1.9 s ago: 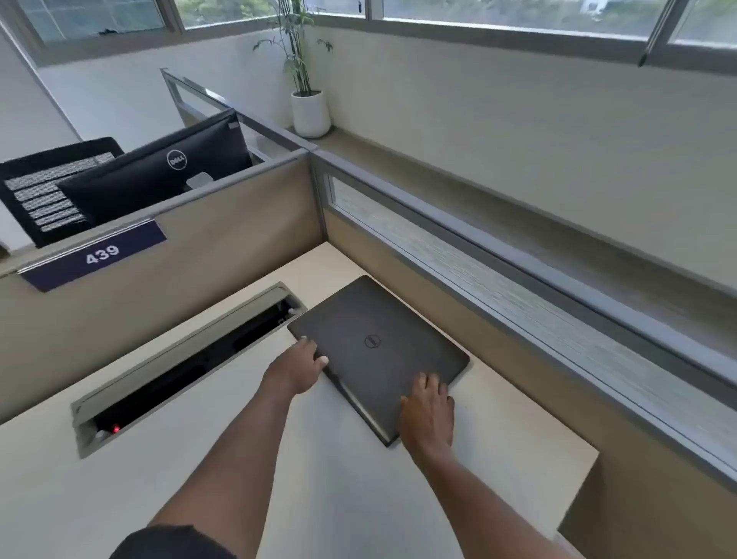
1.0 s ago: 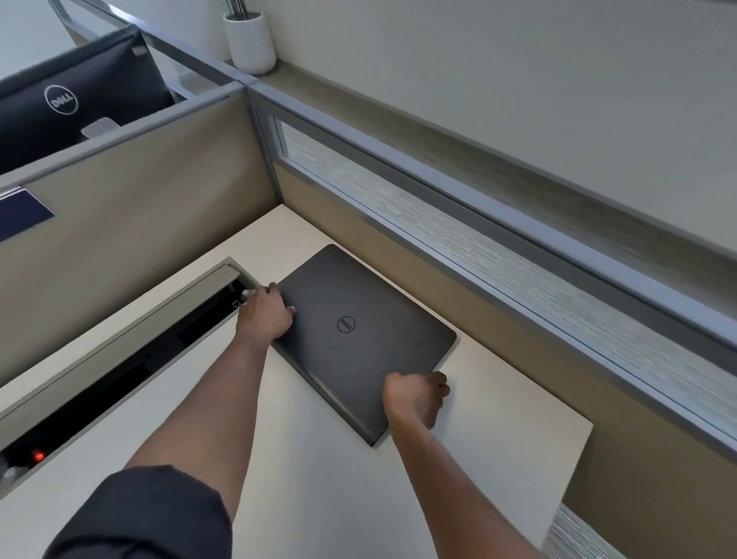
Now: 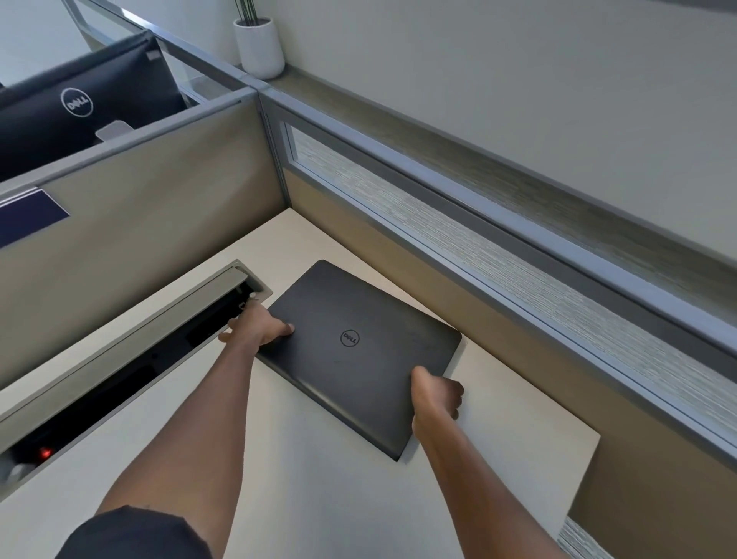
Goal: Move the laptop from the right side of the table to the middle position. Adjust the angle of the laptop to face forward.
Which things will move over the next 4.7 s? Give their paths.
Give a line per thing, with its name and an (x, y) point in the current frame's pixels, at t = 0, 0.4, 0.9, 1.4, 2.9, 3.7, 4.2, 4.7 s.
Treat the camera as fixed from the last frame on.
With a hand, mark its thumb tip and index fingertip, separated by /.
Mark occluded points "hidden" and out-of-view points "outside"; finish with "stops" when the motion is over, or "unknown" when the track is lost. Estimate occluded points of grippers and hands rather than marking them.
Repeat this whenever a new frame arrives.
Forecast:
dark gray Dell laptop: (350, 339) (325, 365) (211, 449) (151, 501) (150, 500) (139, 512) (145, 503) (153, 496)
left hand: (291, 331)/(254, 315) (252, 380)/(202, 379) (137, 526)/outside outside outside outside outside (178, 556)/outside
right hand: (416, 376)/(430, 388) (400, 379)/(409, 384) (297, 405)/(309, 402) (230, 418)/(246, 417) (243, 424)/(261, 401) (201, 430)/(198, 394) (154, 441)/(148, 403) (132, 454)/(131, 422)

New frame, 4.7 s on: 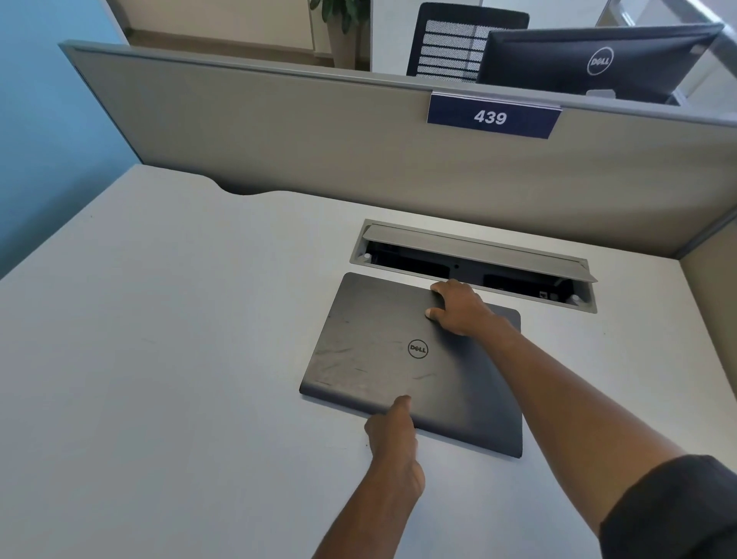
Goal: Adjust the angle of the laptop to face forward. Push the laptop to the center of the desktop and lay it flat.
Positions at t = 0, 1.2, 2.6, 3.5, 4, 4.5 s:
dark gray Dell laptop: (418, 349) (424, 362) (433, 336) (435, 337) (434, 338) (429, 346)
left hand: (408, 399)/(400, 410) (375, 368)/(364, 356) (431, 302)/(442, 279) (401, 363)/(382, 326) (380, 412)/(338, 351) (352, 420)/(334, 349)
right hand: (426, 313)/(436, 294) (473, 366)/(493, 376) (426, 392)/(432, 410) (499, 404)/(501, 429) (525, 401)/(542, 396) (516, 421)/(535, 416)

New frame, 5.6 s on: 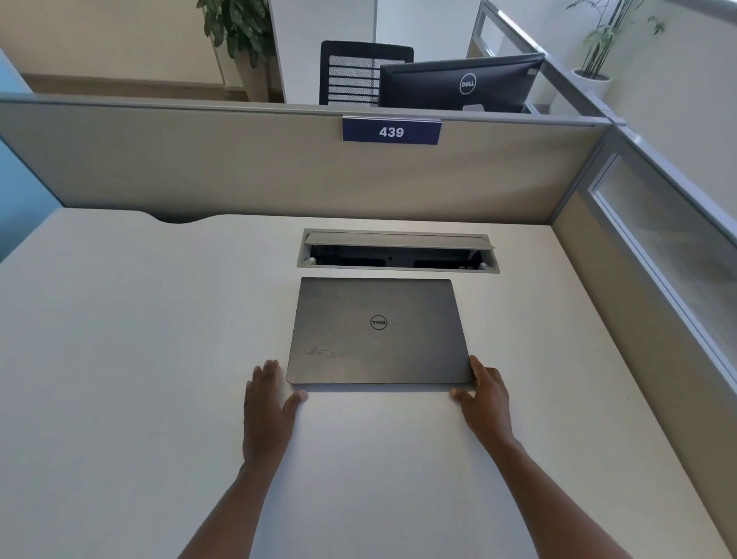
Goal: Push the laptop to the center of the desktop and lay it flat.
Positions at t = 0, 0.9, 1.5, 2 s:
left hand: (299, 395)/(274, 368) (289, 384)/(282, 362) (287, 383)/(279, 361) (360, 357)/(350, 327)
right hand: (457, 394)/(466, 361) (468, 388)/(472, 395) (474, 391)/(475, 400) (396, 358)/(411, 325)

